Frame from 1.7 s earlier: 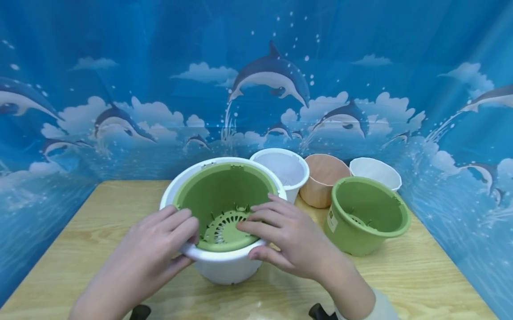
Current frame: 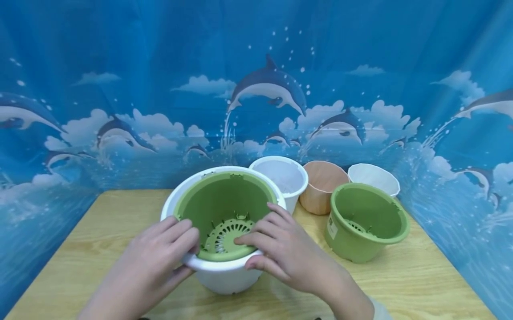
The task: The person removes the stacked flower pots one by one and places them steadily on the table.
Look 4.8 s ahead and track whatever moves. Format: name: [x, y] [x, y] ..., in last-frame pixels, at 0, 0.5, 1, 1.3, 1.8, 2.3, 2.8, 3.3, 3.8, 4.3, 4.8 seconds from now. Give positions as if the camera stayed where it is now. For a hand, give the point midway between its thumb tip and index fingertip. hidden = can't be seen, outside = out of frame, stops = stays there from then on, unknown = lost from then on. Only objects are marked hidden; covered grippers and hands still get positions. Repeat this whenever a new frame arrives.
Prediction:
left hand: [199, 262] [198, 262] [197, 263] [196, 268] [196, 268] [196, 267] [196, 267] [196, 268] [193, 269] stops

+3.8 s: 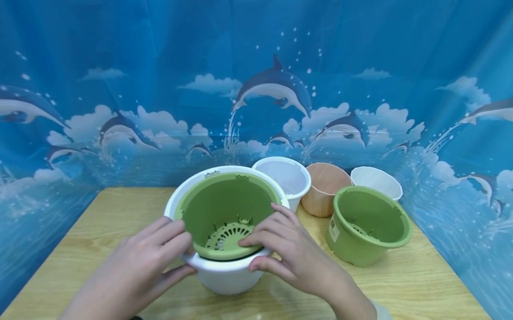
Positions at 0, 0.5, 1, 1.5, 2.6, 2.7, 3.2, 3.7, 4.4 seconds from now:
green plastic flower pot with label: [228, 217] [228, 217] [228, 217] [233, 216] [235, 214] [235, 214] [236, 213] [238, 211] [244, 201]

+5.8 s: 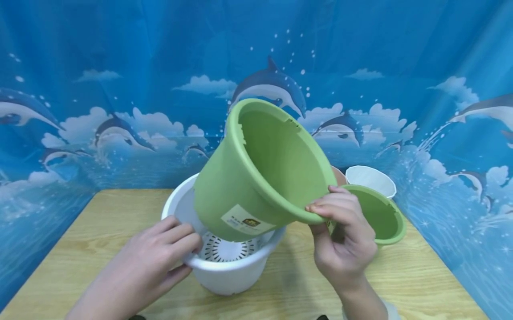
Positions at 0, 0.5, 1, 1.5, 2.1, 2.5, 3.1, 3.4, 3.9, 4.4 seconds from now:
large white plastic flower pot: [224, 232] [220, 234] [217, 234] [205, 230] [185, 223] stops
green plastic flower pot with label: [261, 174] [266, 169] [276, 161] [296, 155] [304, 175] [312, 184] [315, 199] [314, 208] [311, 218] [306, 233]
left hand: [198, 263] [198, 267] [195, 269] [191, 268] [177, 260] [174, 256] stops
right hand: [310, 212] [323, 211] [337, 208] [345, 203] [337, 189] [336, 191] [334, 200] [324, 205] [305, 218] [290, 228]

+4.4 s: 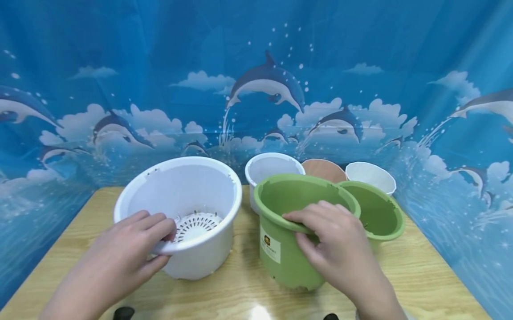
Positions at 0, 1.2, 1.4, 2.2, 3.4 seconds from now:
large white plastic flower pot: [180, 218] [180, 218] [181, 218] [191, 217] [212, 209]
left hand: [172, 251] [172, 251] [173, 251] [200, 252] [226, 233]
right hand: [288, 225] [286, 255] [285, 261] [282, 264] [281, 264]

